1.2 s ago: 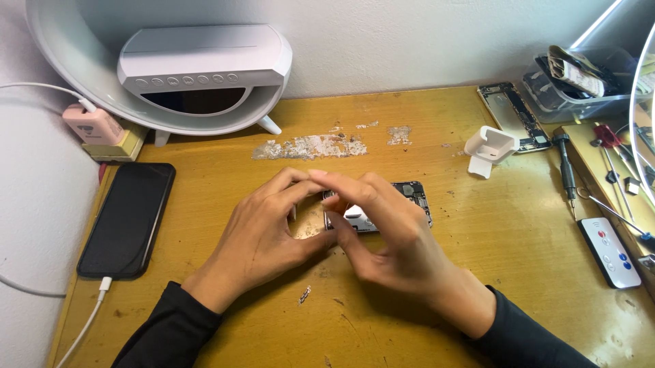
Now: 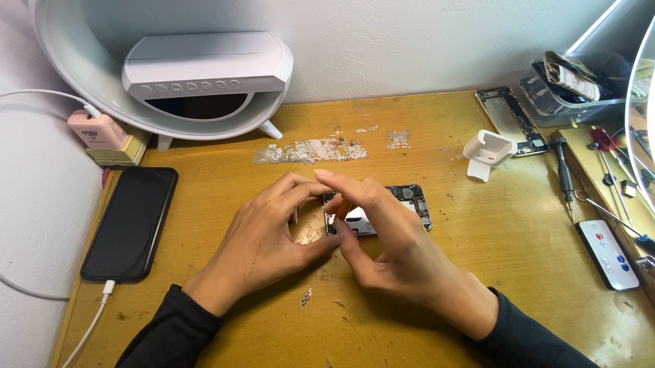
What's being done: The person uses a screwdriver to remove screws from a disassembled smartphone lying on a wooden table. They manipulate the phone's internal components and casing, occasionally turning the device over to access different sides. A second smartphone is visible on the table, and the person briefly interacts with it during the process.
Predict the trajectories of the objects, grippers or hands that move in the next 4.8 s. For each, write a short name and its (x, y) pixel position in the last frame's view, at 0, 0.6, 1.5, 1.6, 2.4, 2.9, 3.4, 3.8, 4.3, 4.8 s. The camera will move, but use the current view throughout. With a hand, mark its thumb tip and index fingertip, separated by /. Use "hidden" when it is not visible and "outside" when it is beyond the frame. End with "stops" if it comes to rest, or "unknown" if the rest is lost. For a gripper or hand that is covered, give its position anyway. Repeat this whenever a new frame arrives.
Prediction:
orange precision screwdriver: (343, 209) (367, 192) (363, 195) (362, 194) (349, 198) (344, 204) (349, 203) (345, 206) (352, 200) (367, 187)
left hand: (336, 237)/(333, 200) (332, 232)/(328, 228) (308, 222)/(312, 215) (311, 226)/(316, 208) (338, 241)/(327, 193) (335, 241)/(331, 193) (337, 239)/(331, 193) (336, 238)/(330, 195) (338, 243)/(324, 185) (324, 231)/(319, 233)
right hand: (343, 224)/(325, 177) (341, 210)/(372, 149) (342, 209)/(360, 158) (340, 209)/(360, 159) (332, 210)/(330, 172) (342, 213)/(323, 174) (332, 209)/(330, 174) (330, 213)/(325, 176) (336, 208)/(337, 167) (345, 201)/(372, 139)

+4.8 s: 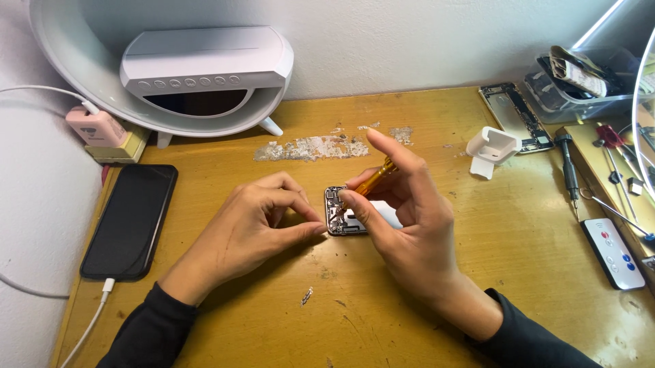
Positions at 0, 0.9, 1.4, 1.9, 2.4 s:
orange precision screwdriver: (368, 184) (351, 200) (352, 203) (353, 204) (348, 207)
left hand: (325, 229)/(320, 230) (319, 230)/(305, 225) (320, 231)/(304, 226) (330, 239)/(318, 198) (328, 239)/(326, 195)
right hand: (346, 198)/(373, 136) (329, 210)/(336, 167) (326, 213)/(338, 174) (327, 213)/(339, 174) (321, 216)/(329, 178)

